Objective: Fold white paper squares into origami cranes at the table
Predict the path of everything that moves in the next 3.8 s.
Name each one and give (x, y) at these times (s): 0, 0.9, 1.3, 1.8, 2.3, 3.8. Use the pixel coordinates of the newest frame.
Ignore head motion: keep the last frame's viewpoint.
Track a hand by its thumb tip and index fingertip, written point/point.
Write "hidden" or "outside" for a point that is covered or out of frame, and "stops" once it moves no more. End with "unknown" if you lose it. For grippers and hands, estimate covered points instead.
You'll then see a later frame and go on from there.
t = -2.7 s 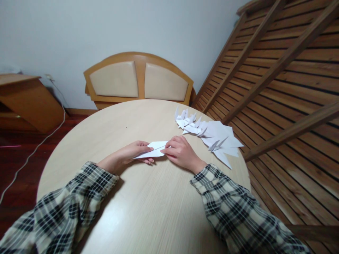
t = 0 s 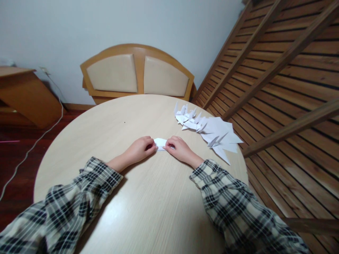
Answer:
left hand: (157, 148)/(153, 151) (157, 147)/(155, 150) (158, 147)/(155, 150) (157, 148)/(154, 151) (155, 146)/(157, 147) (152, 149)/(159, 149)

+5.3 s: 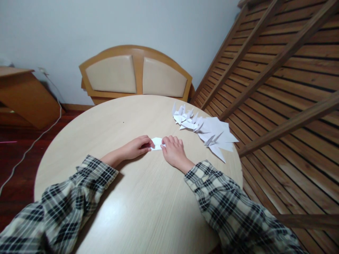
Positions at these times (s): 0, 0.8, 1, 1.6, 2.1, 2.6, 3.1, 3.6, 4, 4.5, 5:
right hand: (162, 146)/(163, 144) (167, 143)/(161, 139) (167, 144)/(162, 140) (159, 151)/(155, 153) (170, 147)/(160, 142) (167, 148)/(160, 146) (164, 151)/(160, 147) (160, 155)/(160, 149) (159, 154)/(159, 149) (159, 154)/(162, 150) (160, 148)/(162, 149)

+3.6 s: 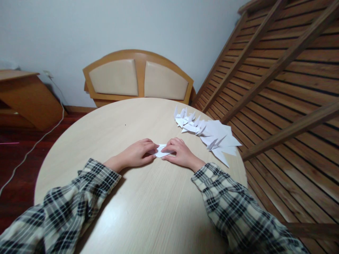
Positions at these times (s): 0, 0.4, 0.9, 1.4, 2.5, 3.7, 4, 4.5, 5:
left hand: (154, 157)/(159, 153) (157, 156)/(159, 151) (156, 154)/(157, 152) (155, 153)/(155, 152) (156, 149)/(154, 151) (155, 149)/(158, 151) (155, 149)/(159, 150) (155, 149)/(159, 151) (157, 153)/(160, 152)
right hand: (162, 159)/(162, 152) (162, 158)/(161, 152) (161, 157)/(164, 153) (162, 151)/(164, 152) (163, 148)/(165, 150) (163, 149)/(164, 147) (167, 149)/(164, 148) (168, 153)/(163, 152) (166, 159)/(159, 154)

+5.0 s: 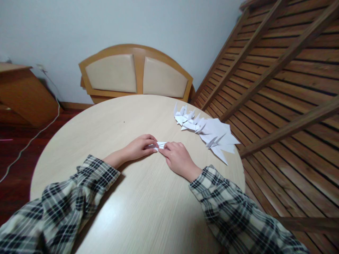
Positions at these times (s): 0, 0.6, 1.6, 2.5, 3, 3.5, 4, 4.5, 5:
left hand: (157, 149)/(160, 148) (155, 148)/(159, 147) (156, 147)/(158, 145) (157, 147)/(159, 144) (157, 147)/(159, 145) (157, 147)/(158, 144) (156, 147)/(158, 144) (157, 147)/(160, 139) (159, 150)/(156, 141)
right hand: (166, 155)/(159, 151) (163, 154)/(159, 150) (166, 155)/(160, 151) (167, 155)/(163, 153) (170, 153)/(167, 153) (171, 154)/(168, 154) (173, 154)/(168, 153) (172, 154)/(169, 154) (173, 152)/(168, 146)

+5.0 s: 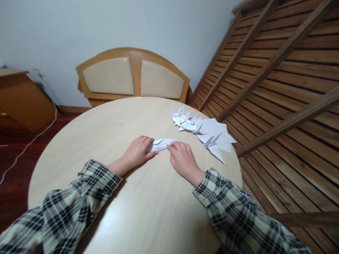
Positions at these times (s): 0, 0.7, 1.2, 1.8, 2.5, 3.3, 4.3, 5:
partly folded white paper crane: (159, 145) (154, 137) (156, 135) stops
left hand: (158, 152)/(155, 144) (159, 140)/(154, 137) (160, 135)/(156, 133) (159, 135)/(162, 137) (160, 134)/(163, 136) (161, 138)/(163, 140) (160, 140)/(165, 133) (164, 150)/(164, 129)
right hand: (172, 154)/(167, 148) (159, 135)/(159, 138) (161, 135)/(161, 136) (161, 136)/(162, 137) (162, 137)/(162, 136) (161, 140)/(162, 141) (159, 139)/(158, 138) (159, 139)/(158, 138)

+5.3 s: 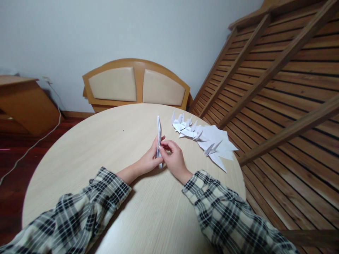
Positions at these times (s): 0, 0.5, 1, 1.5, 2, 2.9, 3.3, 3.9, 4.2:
partly folded white paper crane: (159, 142) (162, 141) (165, 137) (167, 136) (168, 136) (163, 140) (162, 141) (163, 144) (165, 151)
left hand: (165, 158)/(165, 136) (164, 152)/(167, 136) (162, 146)/(158, 141) (160, 144)/(159, 143) (160, 144)/(161, 143) (157, 141)/(156, 137) (158, 142)/(161, 146) (160, 144)/(160, 151) (163, 148)/(162, 155)

